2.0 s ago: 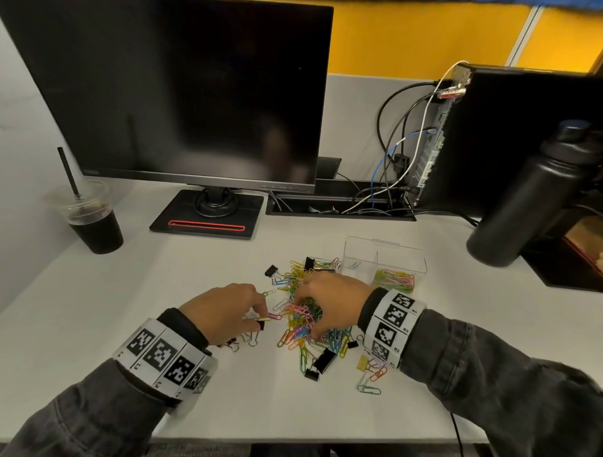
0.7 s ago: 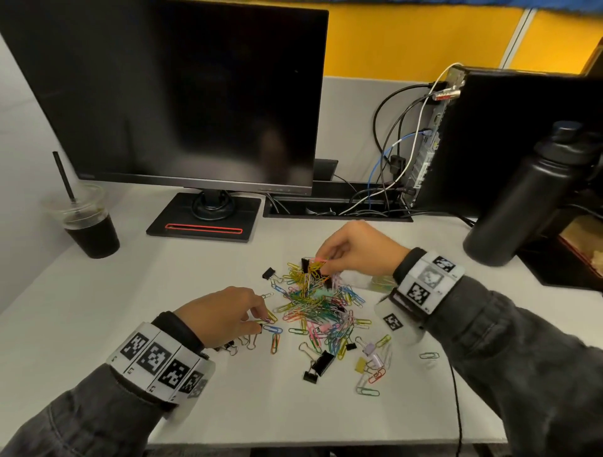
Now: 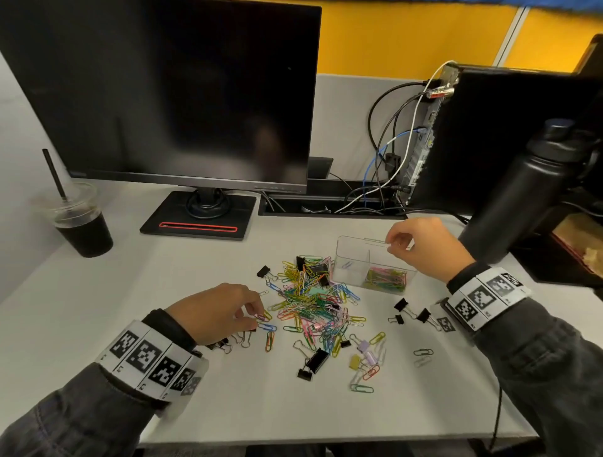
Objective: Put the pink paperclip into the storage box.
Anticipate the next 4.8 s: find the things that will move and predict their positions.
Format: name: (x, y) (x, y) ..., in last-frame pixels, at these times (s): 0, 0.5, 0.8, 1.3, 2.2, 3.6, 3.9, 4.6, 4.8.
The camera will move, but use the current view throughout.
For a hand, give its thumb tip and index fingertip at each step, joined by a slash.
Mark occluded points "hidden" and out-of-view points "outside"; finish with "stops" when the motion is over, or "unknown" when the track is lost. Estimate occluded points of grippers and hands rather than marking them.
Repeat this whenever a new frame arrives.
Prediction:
pale pink paperclip: hidden hidden (331, 305) (344, 291) (350, 276) hidden hidden hidden hidden
left hand: (262, 321)/(267, 314) (263, 321)/(268, 315) (262, 322)/(269, 314) (279, 312)/(287, 306) (349, 269)/(360, 276) (298, 307)/(300, 286) (307, 324)/(311, 297) (288, 312)/(288, 296) (291, 321)/(289, 299)
right hand: (389, 248)/(386, 243) (333, 340)/(335, 301) (334, 312)/(331, 302) (348, 297)/(340, 288) (358, 280)/(353, 270) (385, 280)/(383, 247) stops

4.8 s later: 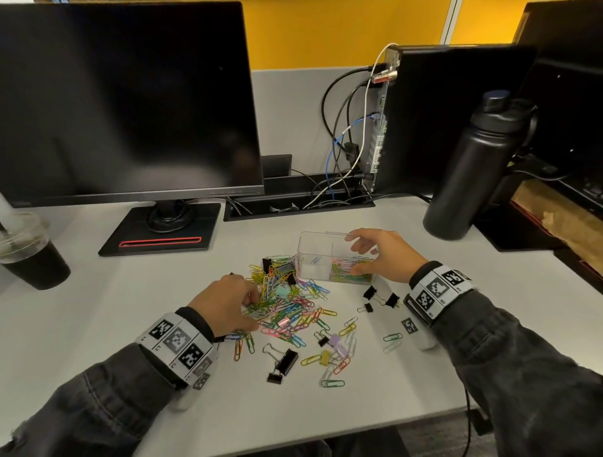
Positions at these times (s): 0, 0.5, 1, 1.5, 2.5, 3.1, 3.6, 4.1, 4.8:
tangled bunch of colored paperclips: hidden (255, 304) (255, 299) (259, 256) (358, 226) (362, 233) (365, 228) (368, 225) hidden
left hand: (260, 325)/(257, 304) (255, 309)/(258, 301) (251, 298)/(252, 294) (255, 253)/(257, 252) (355, 216)/(357, 212) (348, 245)/(349, 241) (368, 243)/(357, 228) (354, 245)/(351, 242) (328, 231)/(340, 229)
right hand: (351, 270)/(345, 241) (350, 270)/(345, 239) (349, 269)/(345, 236) (349, 268)/(345, 235) (357, 240)/(355, 224) (380, 221)/(375, 222) (382, 212)/(376, 215) (398, 195)/(393, 199) (360, 241)/(356, 243)

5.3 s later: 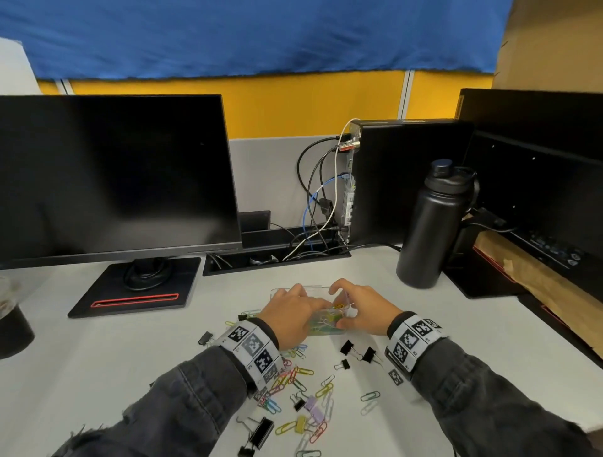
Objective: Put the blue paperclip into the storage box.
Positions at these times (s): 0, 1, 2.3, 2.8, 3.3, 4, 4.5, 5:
left hand: (306, 314)/(334, 299) (280, 375)/(275, 351) (316, 295)/(330, 289) (313, 309)/(317, 308) (313, 311)/(334, 297) (311, 320)/(325, 311) (286, 375)/(297, 336) (292, 353)/(290, 351)
right hand: (336, 324)/(330, 294) (335, 328)/(331, 279) (326, 333)/(326, 290) (326, 332)/(327, 292) (327, 332)/(326, 291) (327, 334)/(326, 293) (324, 328)/(324, 291) (324, 327)/(323, 291)

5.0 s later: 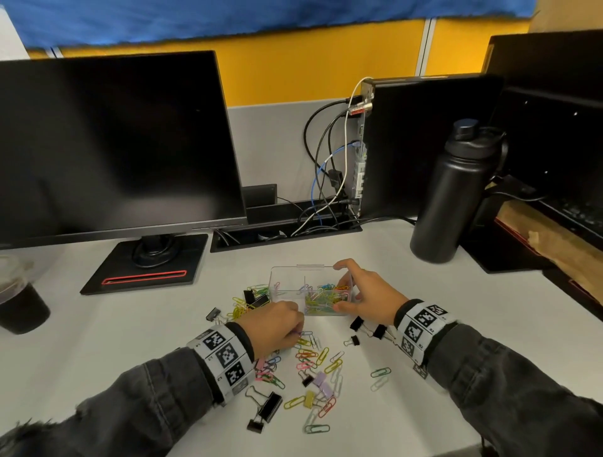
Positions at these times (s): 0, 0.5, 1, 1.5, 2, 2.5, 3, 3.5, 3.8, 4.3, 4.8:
large black binder clip: (269, 407) (269, 407) (269, 407) (269, 407) (269, 407) (269, 407) (269, 407) (269, 407) (269, 407) (249, 421) (181, 434)
lilac binder clip: (323, 385) (323, 385) (323, 385) (318, 378) (321, 371) (319, 368) (305, 365) (298, 365) (298, 373) hidden hidden
yellow binder clip: (309, 400) (309, 400) (309, 400) hidden hidden hidden (290, 344) (237, 361) (204, 372) (148, 390) (148, 390)
left hand: (300, 329)/(298, 328) (330, 278)/(332, 271) (323, 376)/(324, 348) (313, 393)/(324, 373) (316, 383)/(333, 364) (319, 376)/(326, 364) (289, 346)/(291, 337) (172, 372)/(176, 364) (249, 404)/(254, 370) (251, 431)/(262, 415) (191, 435)/(211, 410)
right hand: (333, 304)/(331, 267) (333, 305)/(331, 268) (333, 306)/(332, 270) (333, 306)/(333, 270) (333, 306)/(333, 271) (335, 304)/(335, 259) (325, 356)/(312, 349) (303, 368)/(296, 362) (295, 378)/(286, 373) (297, 375)/(293, 372) (350, 331)/(350, 329)

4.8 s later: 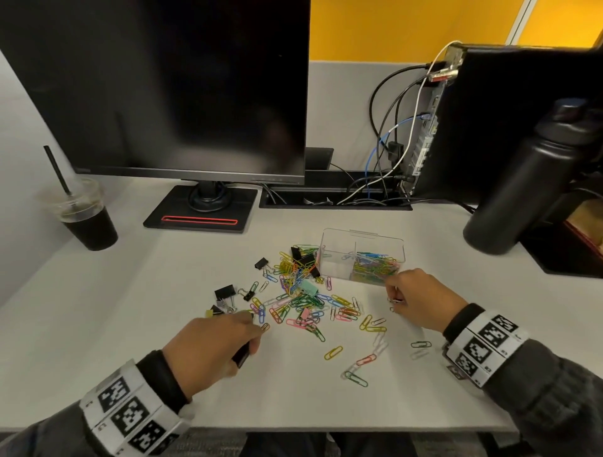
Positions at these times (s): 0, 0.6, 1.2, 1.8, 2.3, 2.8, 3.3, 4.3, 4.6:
large black binder clip: (241, 354) (219, 344) (219, 344) (219, 344) (219, 344) hidden hidden hidden hidden
left hand: (243, 360)/(261, 343) (237, 336)/(248, 315) (234, 341)/(248, 318) (251, 322)/(254, 296) (250, 320)/(252, 295) (261, 319)/(262, 309) (281, 343)/(283, 292) (306, 329)/(313, 296) (305, 315)/(319, 291)
right hand: (394, 302)/(395, 299) (271, 307)/(245, 304) (300, 320)/(296, 325) (292, 315)/(267, 297) (294, 346)/(275, 317) (313, 351)/(294, 332) (324, 324)/(321, 313) (386, 325)/(380, 294) (338, 339)/(335, 281)

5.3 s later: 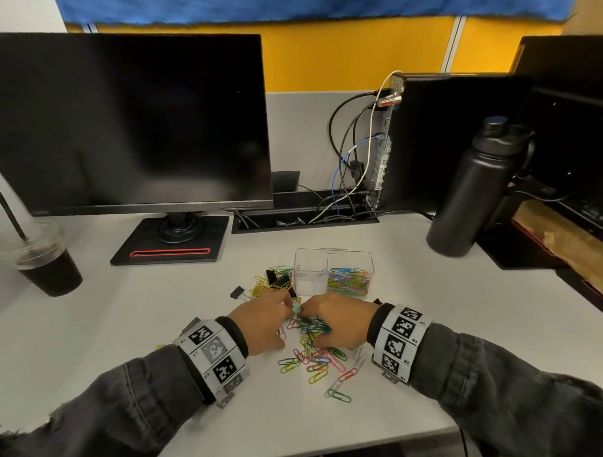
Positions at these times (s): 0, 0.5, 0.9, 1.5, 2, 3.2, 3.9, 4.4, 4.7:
pink paperclip: hidden hidden hidden hidden hidden hidden hidden (331, 297) (341, 246)
mint green binder clip: (296, 308) (290, 314) (285, 306) (277, 309) (264, 285) (239, 315) hidden hidden hidden
left hand: (287, 340)/(294, 314) (283, 321)/(296, 302) (274, 319)/(282, 304) (276, 318)/(286, 301) (262, 285)/(263, 276) (286, 373)/(287, 340) (338, 274)/(337, 234) (332, 283)/(335, 248) (332, 283)/(335, 250)
right hand: (312, 341)/(301, 315) (314, 329)/(295, 315) (330, 335)/(319, 328) (311, 322)/(304, 321) (278, 323)/(274, 328) (353, 369)/(336, 320) (324, 335)/(309, 320) (333, 299)/(328, 294) (347, 248)/(341, 245)

